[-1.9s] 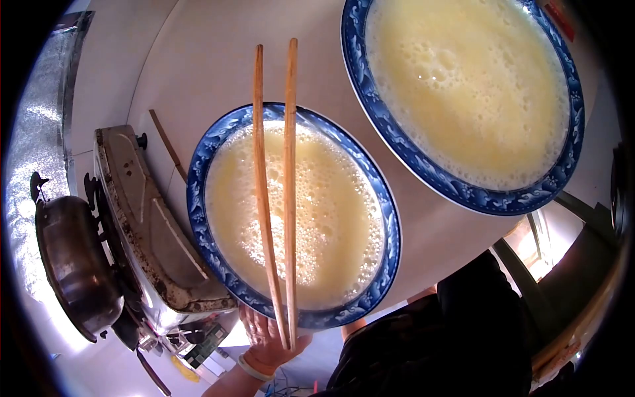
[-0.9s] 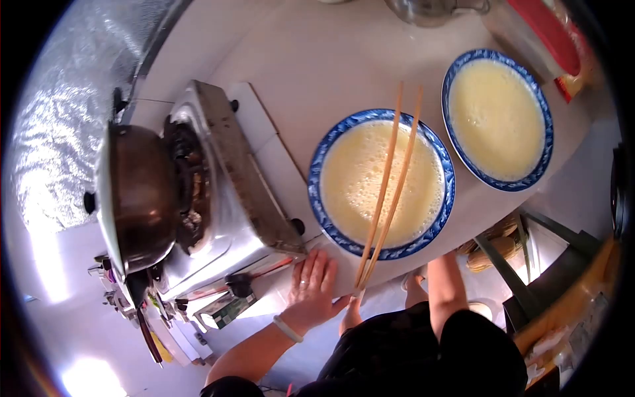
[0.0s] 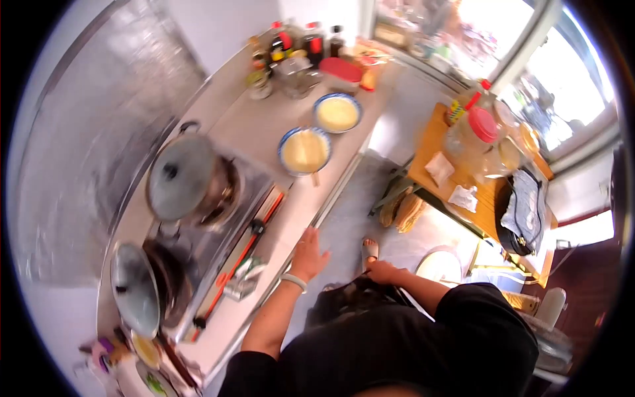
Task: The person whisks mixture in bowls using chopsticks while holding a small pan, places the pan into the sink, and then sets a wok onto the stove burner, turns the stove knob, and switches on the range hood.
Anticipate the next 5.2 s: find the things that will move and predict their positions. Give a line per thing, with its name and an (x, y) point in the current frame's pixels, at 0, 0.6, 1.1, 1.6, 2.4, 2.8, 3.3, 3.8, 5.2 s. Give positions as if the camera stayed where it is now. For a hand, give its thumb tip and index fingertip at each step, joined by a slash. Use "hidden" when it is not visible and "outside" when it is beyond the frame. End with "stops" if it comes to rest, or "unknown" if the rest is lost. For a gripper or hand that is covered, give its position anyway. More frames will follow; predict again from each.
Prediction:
large glass wok lid with black knob: (134, 290) (134, 290) (134, 290) (132, 296) (119, 352) (137, 364) (138, 344) (140, 339) (145, 346)
left hand: (325, 252)/(314, 232) (255, 377)/(248, 374) (130, 327)/(122, 324) (124, 291)/(117, 291) (108, 353)/(106, 353) (127, 362)/(125, 364) (131, 344)/(129, 345) (133, 338)/(130, 341) (164, 365)/(179, 357)
right hand: (369, 273)/(369, 272) (358, 259)/(361, 257) (387, 262)/(389, 261) (361, 312)/(363, 312) (374, 327)/(376, 327) (295, 348)/(296, 343) (321, 370)/(325, 364) (278, 379)/(282, 374) (280, 371)/(283, 364)

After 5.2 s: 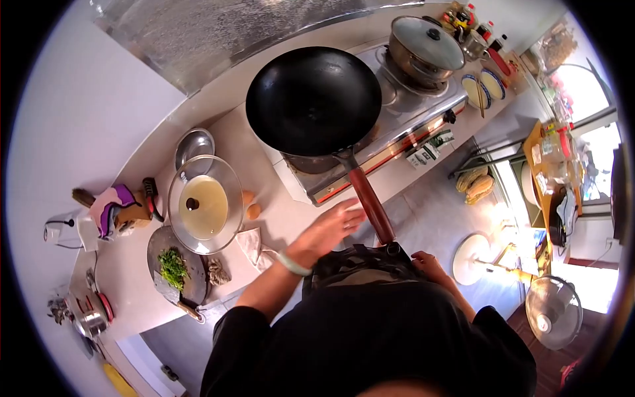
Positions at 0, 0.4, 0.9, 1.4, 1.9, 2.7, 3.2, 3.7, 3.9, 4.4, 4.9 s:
black wok with wooden handle: (314, 102) (317, 100) (435, 140) (502, 263) (541, 217) (526, 217) (514, 226) (508, 226) (505, 224) (503, 217) (502, 226)
left hand: (340, 204)/(359, 200) (368, 185)/(366, 182) (392, 292)/(388, 277) (432, 335)/(440, 321) (452, 349)/(462, 335) (434, 367)/(443, 352) (416, 382)/(426, 368) stops
right hand: (413, 261)/(413, 256) (408, 293)/(408, 291) (401, 319)/(402, 315) (394, 357)/(394, 353) (394, 356)/(395, 351) (419, 354)/(422, 347) (503, 338)/(526, 324) (496, 334)/(509, 315) (503, 347)/(507, 334) (453, 337)/(456, 336) (481, 356)/(486, 356)

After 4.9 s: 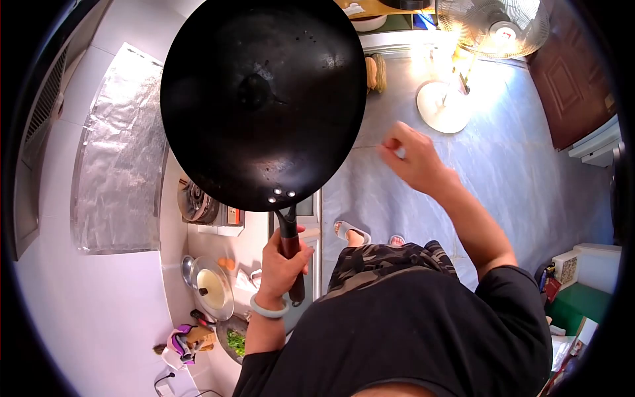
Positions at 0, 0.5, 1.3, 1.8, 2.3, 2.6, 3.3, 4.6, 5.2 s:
black wok with wooden handle: (263, 100) (280, 103) (290, 97) (296, 95) (302, 93) (310, 94) (328, 96) (176, 179) (179, 193)
left hand: (311, 249)/(303, 231) (322, 256)/(314, 235) (328, 245)/(319, 225) (332, 238)/(322, 218) (333, 230)/(323, 214) (333, 229)/(324, 213) (326, 227)/(316, 212) (203, 221)/(204, 218) (191, 209)/(196, 205)
right hand: (383, 150)/(390, 141) (292, 128)/(269, 83) (308, 111)/(290, 77) (314, 115)/(298, 87) (344, 113)/(336, 99) (342, 118)/(328, 97) (364, 134)/(360, 122) (355, 163)/(357, 154) (316, 133)/(319, 127)

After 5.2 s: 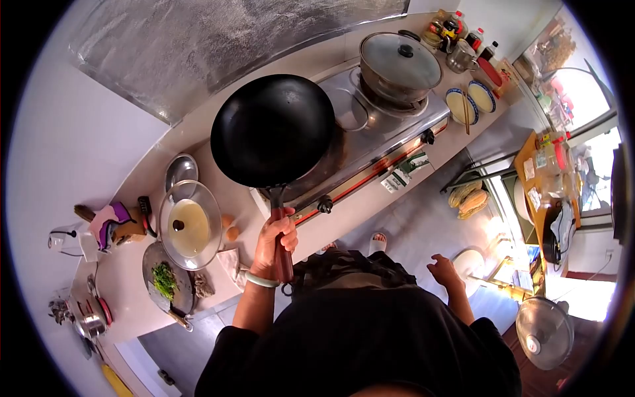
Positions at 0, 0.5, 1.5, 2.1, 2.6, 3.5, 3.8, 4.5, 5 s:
left hand: (286, 220)/(292, 212) (317, 210)/(319, 201) (286, 217)/(312, 200) (333, 205)/(324, 216) (325, 206)/(329, 216) (331, 207)/(322, 216) (328, 206)/(326, 216) (321, 206)/(332, 209) (320, 208)/(329, 211)
right hand: (430, 266)/(434, 258) (452, 240)/(453, 232) (459, 226)/(458, 220) (460, 225)/(460, 219) (460, 230)/(459, 223) (463, 239)/(462, 232) (464, 238)/(463, 232) (465, 240)/(465, 234) (461, 246)/(461, 238)

